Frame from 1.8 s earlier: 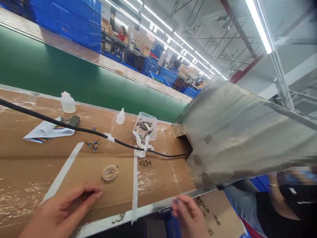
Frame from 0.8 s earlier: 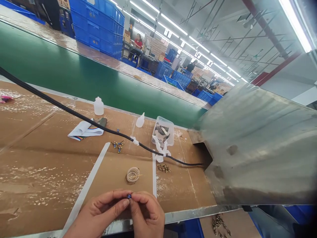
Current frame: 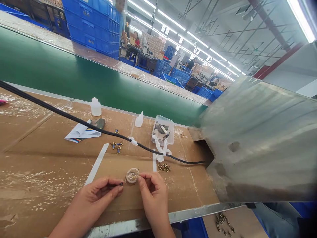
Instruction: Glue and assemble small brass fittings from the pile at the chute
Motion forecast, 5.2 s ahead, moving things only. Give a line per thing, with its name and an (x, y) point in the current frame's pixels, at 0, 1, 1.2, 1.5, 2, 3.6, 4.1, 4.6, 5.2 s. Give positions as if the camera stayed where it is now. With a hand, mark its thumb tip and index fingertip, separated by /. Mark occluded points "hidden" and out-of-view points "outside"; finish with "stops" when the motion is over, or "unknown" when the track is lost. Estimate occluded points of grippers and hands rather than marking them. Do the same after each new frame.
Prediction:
small blue part: (121, 184) (122, 185) (122, 186) (121, 185) (122, 186) hidden hidden (123, 188) (130, 203)
wooden toothpick: (136, 175) (132, 185) (131, 185) (125, 190) (129, 189) (135, 177) stops
small brass fitting: hidden hidden hidden hidden hidden hidden hidden (169, 171) (141, 198)
right hand: (140, 177)/(137, 178) (143, 182)/(139, 188) (141, 183)/(138, 189) (131, 197)/(127, 201) (139, 193)/(133, 196) (153, 179)/(151, 175) (171, 172)/(167, 170) (171, 174)/(168, 176) (142, 198)/(141, 197)

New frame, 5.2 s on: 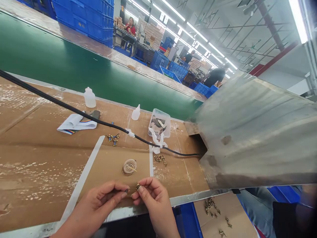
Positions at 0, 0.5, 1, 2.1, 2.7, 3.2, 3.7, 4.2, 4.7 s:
small blue part: (127, 191) (128, 192) (127, 193) (128, 200) stops
small brass fitting: (138, 186) (133, 190) (130, 191) (130, 199) stops
left hand: (127, 193)/(129, 194) (125, 194)/(129, 194) (125, 196)/(129, 195) (124, 200)/(127, 206) stops
right hand: (139, 186)/(138, 185) (134, 190)/(134, 191) (132, 192)/(131, 196) (131, 199)/(130, 205) stops

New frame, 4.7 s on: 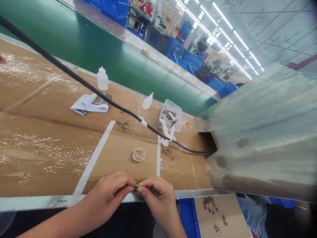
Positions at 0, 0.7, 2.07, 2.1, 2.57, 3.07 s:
right hand: (138, 188)/(136, 193) (139, 187)/(137, 193) (139, 187)/(137, 192) (139, 187)/(137, 192) (141, 189)/(139, 191) (141, 197)/(136, 196)

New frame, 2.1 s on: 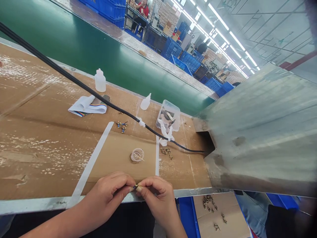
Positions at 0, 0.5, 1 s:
right hand: (138, 187)/(136, 192) (139, 188)/(138, 190) (139, 196)/(135, 195)

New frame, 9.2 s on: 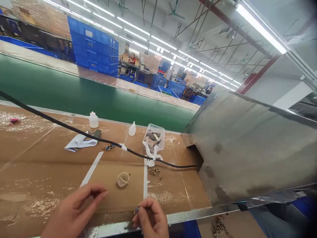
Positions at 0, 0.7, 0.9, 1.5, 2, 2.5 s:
left hand: (104, 194)/(103, 188) (112, 205)/(115, 201) (111, 202)/(114, 200) (110, 201)/(115, 198) (108, 203)/(114, 196) (108, 200)/(113, 195)

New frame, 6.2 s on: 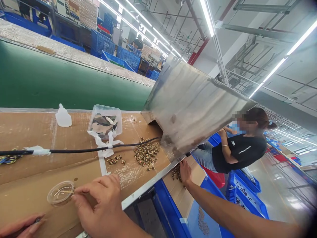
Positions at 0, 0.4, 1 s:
right hand: (71, 199)/(74, 194) (78, 194)/(79, 190) (88, 196)/(84, 192)

